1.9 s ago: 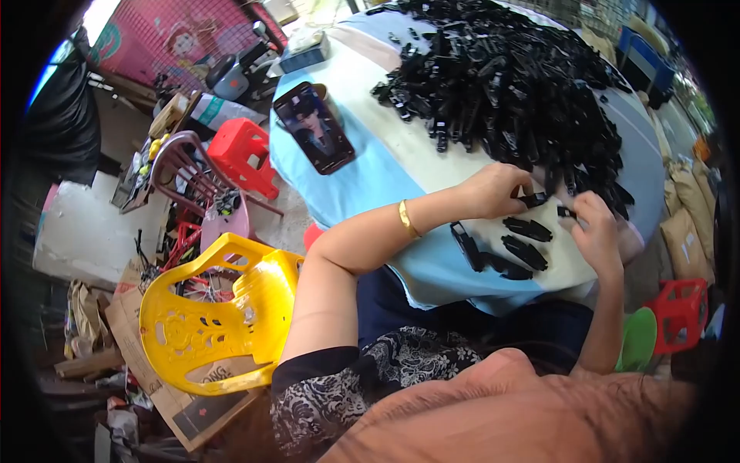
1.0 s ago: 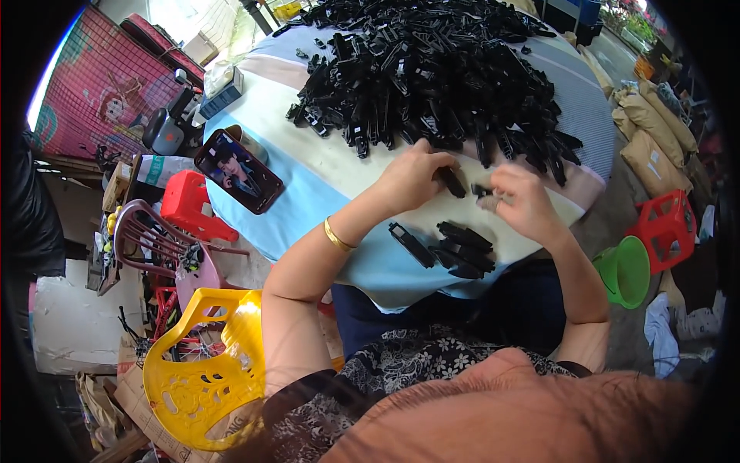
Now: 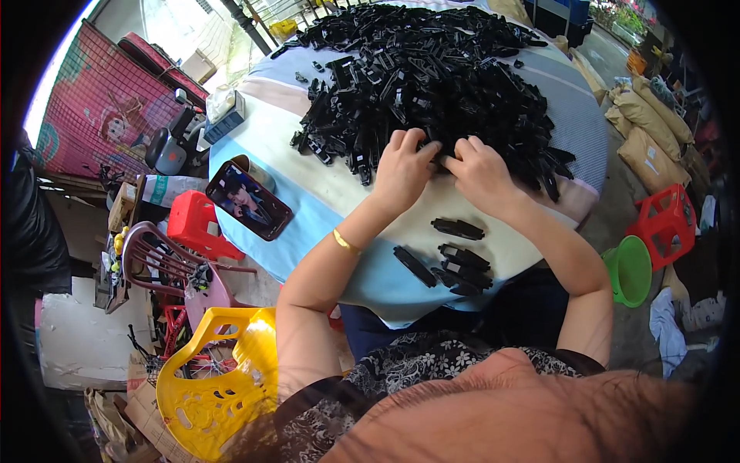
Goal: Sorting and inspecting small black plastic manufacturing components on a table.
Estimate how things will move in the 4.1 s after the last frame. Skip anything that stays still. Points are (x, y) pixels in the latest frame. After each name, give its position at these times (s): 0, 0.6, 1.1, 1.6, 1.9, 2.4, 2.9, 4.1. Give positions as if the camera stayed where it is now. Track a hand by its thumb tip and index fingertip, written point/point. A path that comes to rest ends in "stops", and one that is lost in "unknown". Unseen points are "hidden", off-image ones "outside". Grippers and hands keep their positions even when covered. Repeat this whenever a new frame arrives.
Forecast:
long black plastic clip: hidden (426, 183) (434, 196) (462, 186) (459, 187) (445, 216) stops
long black plastic clip: hidden hidden hidden hidden hidden (436, 175) (449, 209) (443, 211)
left hand: (430, 164)/(437, 147) (420, 237)/(430, 224) (419, 224)/(424, 198) (445, 216)/(445, 204) (444, 218)/(449, 207) (418, 182)/(427, 168) (436, 213)/(438, 198) (430, 216)/(433, 206)
right hand: (461, 173)/(448, 164) (473, 195)/(463, 182) (482, 194)/(478, 185) (499, 200)/(489, 189) (493, 207)/(484, 202) (468, 178)/(455, 166) (474, 187)/(468, 186) (466, 212)/(459, 206)

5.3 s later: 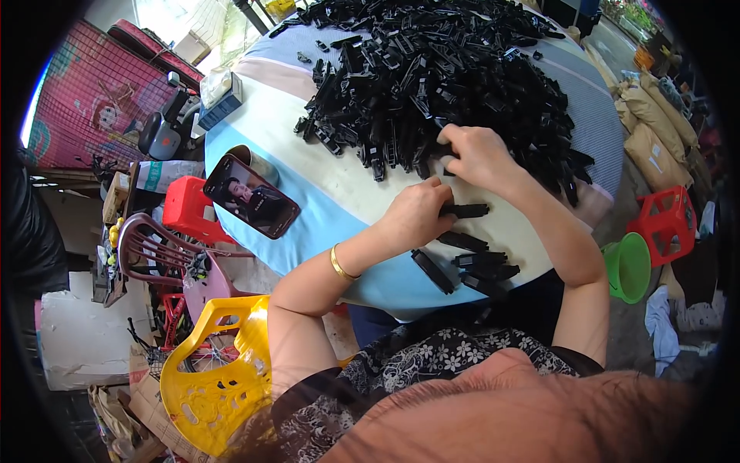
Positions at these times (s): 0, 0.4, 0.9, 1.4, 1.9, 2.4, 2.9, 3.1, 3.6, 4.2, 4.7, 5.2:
long black plastic clip: (464, 211) (462, 205) (466, 212) (464, 232) stops
long black plastic clip: hidden hidden hidden hidden (454, 191) (451, 193) (456, 221) stops
long black plastic clip: hidden hidden hidden hidden hidden hidden hidden (416, 169) (444, 193) (453, 194) (449, 187) (451, 189)
left hand: (447, 221)/(444, 208) (449, 215)/(447, 201) (449, 219)/(450, 209) (434, 177)/(445, 153) (455, 199)/(450, 182) (438, 203)/(434, 192) (436, 195)/(440, 176) (410, 155)/(402, 128) (420, 193)/(428, 186) (435, 202)/(439, 188) stops
right hand: (453, 159)/(446, 144) (493, 211)/(490, 195) (490, 207)/(483, 203) (479, 179)/(462, 167) (477, 178)/(469, 166) (488, 187)/(480, 178) (477, 198)/(468, 192) (481, 152)/(470, 139) (482, 166)/(471, 158) (499, 155)/(483, 146) (481, 179)/(466, 175) (488, 181)/(470, 177)

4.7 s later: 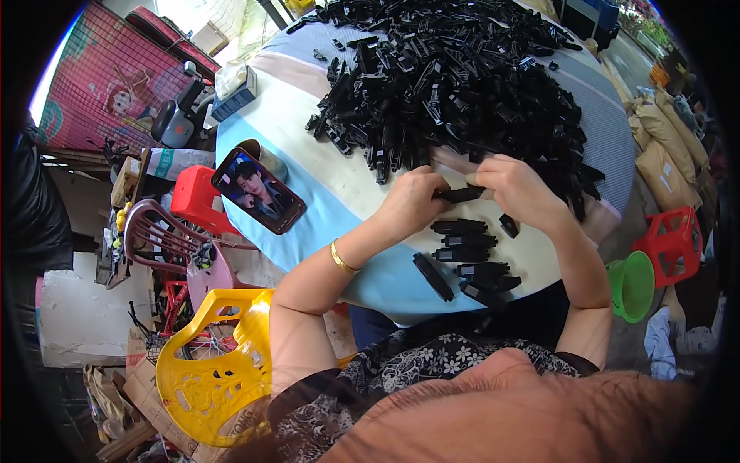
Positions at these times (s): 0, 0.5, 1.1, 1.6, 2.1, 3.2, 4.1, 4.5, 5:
long black plastic clip: (458, 194) (460, 196) (470, 210) (470, 210) (470, 210) (470, 210) (470, 210) hidden hidden
long black plastic clip: hidden hidden (426, 165) (466, 196) (462, 193) (468, 224) stops
long black plastic clip: hidden hidden hidden hidden hidden (449, 182) (464, 190) (466, 218) (466, 218)
long black plastic clip: hidden hidden hidden hidden hidden hidden hidden (417, 163) (438, 181)
small black plastic insert: (509, 226) (509, 226) (507, 217) (482, 181) hidden hidden hidden hidden hidden
left hand: (442, 203)/(444, 191) (442, 205)/(443, 194) (437, 178)/(423, 165) (444, 205)/(451, 189) (445, 202)/(443, 193) (433, 193)/(446, 175) (445, 200)/(448, 192) (424, 186)/(414, 167) (427, 189)/(431, 183)
right hand: (491, 188)/(475, 183) (498, 190)/(480, 185) (506, 232)/(509, 203) (492, 186)/(473, 166) (494, 191)/(480, 185) (478, 191)/(466, 174) (485, 190)/(474, 184) (456, 172)/(450, 159) (446, 158)/(445, 152)

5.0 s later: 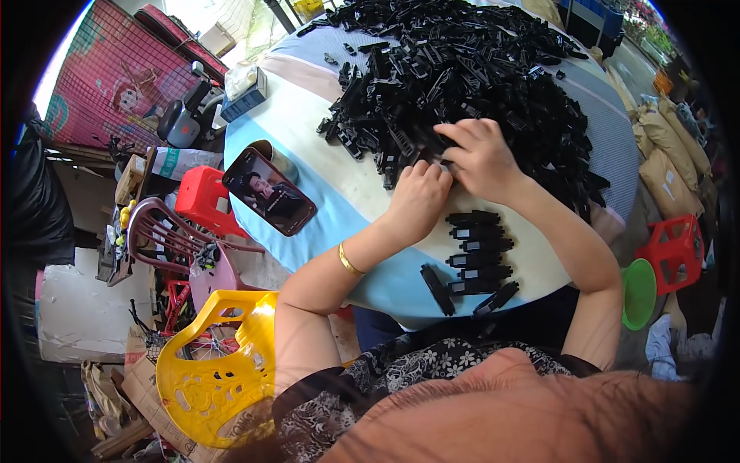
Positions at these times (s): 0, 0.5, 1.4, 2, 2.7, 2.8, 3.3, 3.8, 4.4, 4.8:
long black plastic clip: (453, 185) (475, 205) (469, 204) (481, 227) (483, 238) stops
long black plastic clip: hidden (415, 169) (415, 169) (415, 169) (452, 187) (455, 191) (451, 199) (462, 208) (472, 230) (472, 230)
left hand: (436, 195)/(440, 189) (456, 216)/(460, 202) (449, 214)/(450, 202) (459, 235)/(458, 220) (439, 197)/(449, 180) (437, 190)/(450, 173) (433, 195)/(452, 177) (449, 215)/(447, 204) (460, 231)/(467, 214) (469, 197)/(490, 182)
right hand: (455, 164)/(455, 159) (478, 179)/(479, 172) (493, 206)/(484, 195) (502, 202)/(496, 199) (549, 139)/(546, 123) (527, 163)/(517, 141) (493, 216)/(481, 211) (496, 209)/(489, 204) (534, 170)/(532, 161) (552, 161)/(548, 152)

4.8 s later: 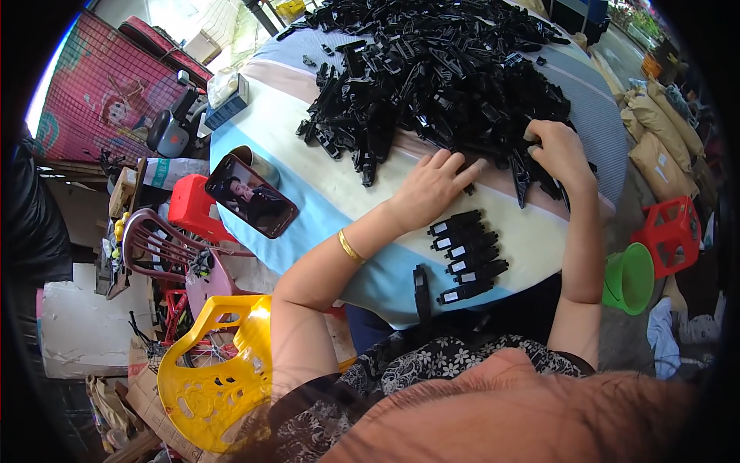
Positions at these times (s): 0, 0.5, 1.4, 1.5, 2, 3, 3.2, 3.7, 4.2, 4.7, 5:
long black plastic clip: (467, 179) (446, 195) (444, 192) (443, 190) (449, 197) (450, 223) (450, 223) (450, 223) (450, 223) (450, 223) hidden
long black plastic clip: hidden hidden hidden hidden hidden (443, 181) (423, 181) (442, 184) (445, 188) (458, 214) (458, 214)
small black plastic insert: hidden hidden hidden hidden hidden (488, 167) (468, 181) (460, 181) hidden hidden hidden
left hand: (450, 190)/(470, 173) (438, 203)/(436, 185) (435, 201)/(435, 176) (432, 201)/(430, 186) (440, 211)/(438, 199) (440, 197)/(440, 171) (427, 180)/(426, 154) (434, 195)/(437, 181) (430, 198)/(429, 187) (472, 188)/(477, 177) (471, 169)/(476, 162)
right hand: (535, 147)/(530, 138) (478, 163)/(466, 156) (476, 185)/(469, 173) (477, 186)/(468, 176) (471, 194)/(466, 190) (481, 154)/(475, 127) (467, 189)/(459, 174) (471, 187)/(457, 174) (473, 190)/(461, 183) (552, 161)/(547, 144) (550, 165)/(546, 151)

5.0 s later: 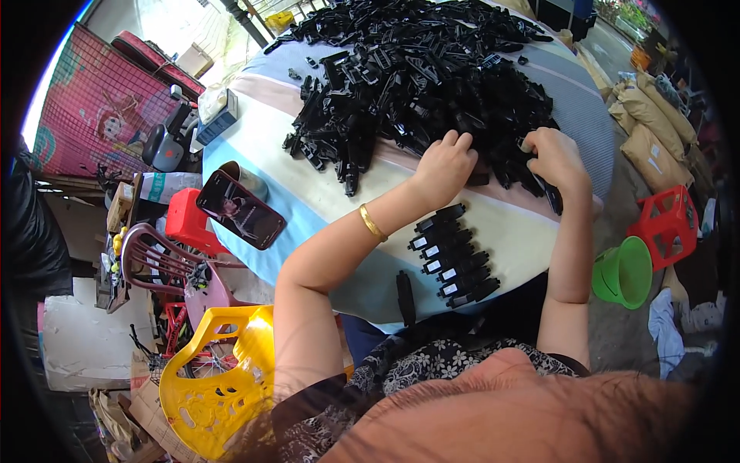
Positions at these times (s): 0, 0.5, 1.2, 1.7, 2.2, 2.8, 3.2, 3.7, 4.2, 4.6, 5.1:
long black plastic clip: (475, 179) (429, 181) (422, 191) (426, 197) (436, 235) stops
long black plastic clip: hidden hidden hidden (425, 171) (428, 179) (406, 196) (414, 194) (420, 200) (431, 220) stops
left hand: (456, 173)/(461, 165) (427, 204)/(423, 183) (399, 199)/(408, 187) (415, 205)/(415, 197) (410, 193)/(415, 178) (392, 193)/(411, 180) (405, 205)/(407, 190) (414, 209)/(412, 197) (428, 151)/(409, 115) (401, 152)/(398, 135) (414, 199)/(411, 180)
right hand: (537, 164)/(532, 151) (461, 175)/(447, 154) (462, 184)/(449, 178) (450, 198)/(437, 186) (480, 189)/(470, 178) (445, 219)/(432, 207) (451, 194)/(439, 182) (448, 198)/(436, 193) (533, 170)/(528, 162) (522, 161)/(524, 153) (452, 205)/(442, 197)

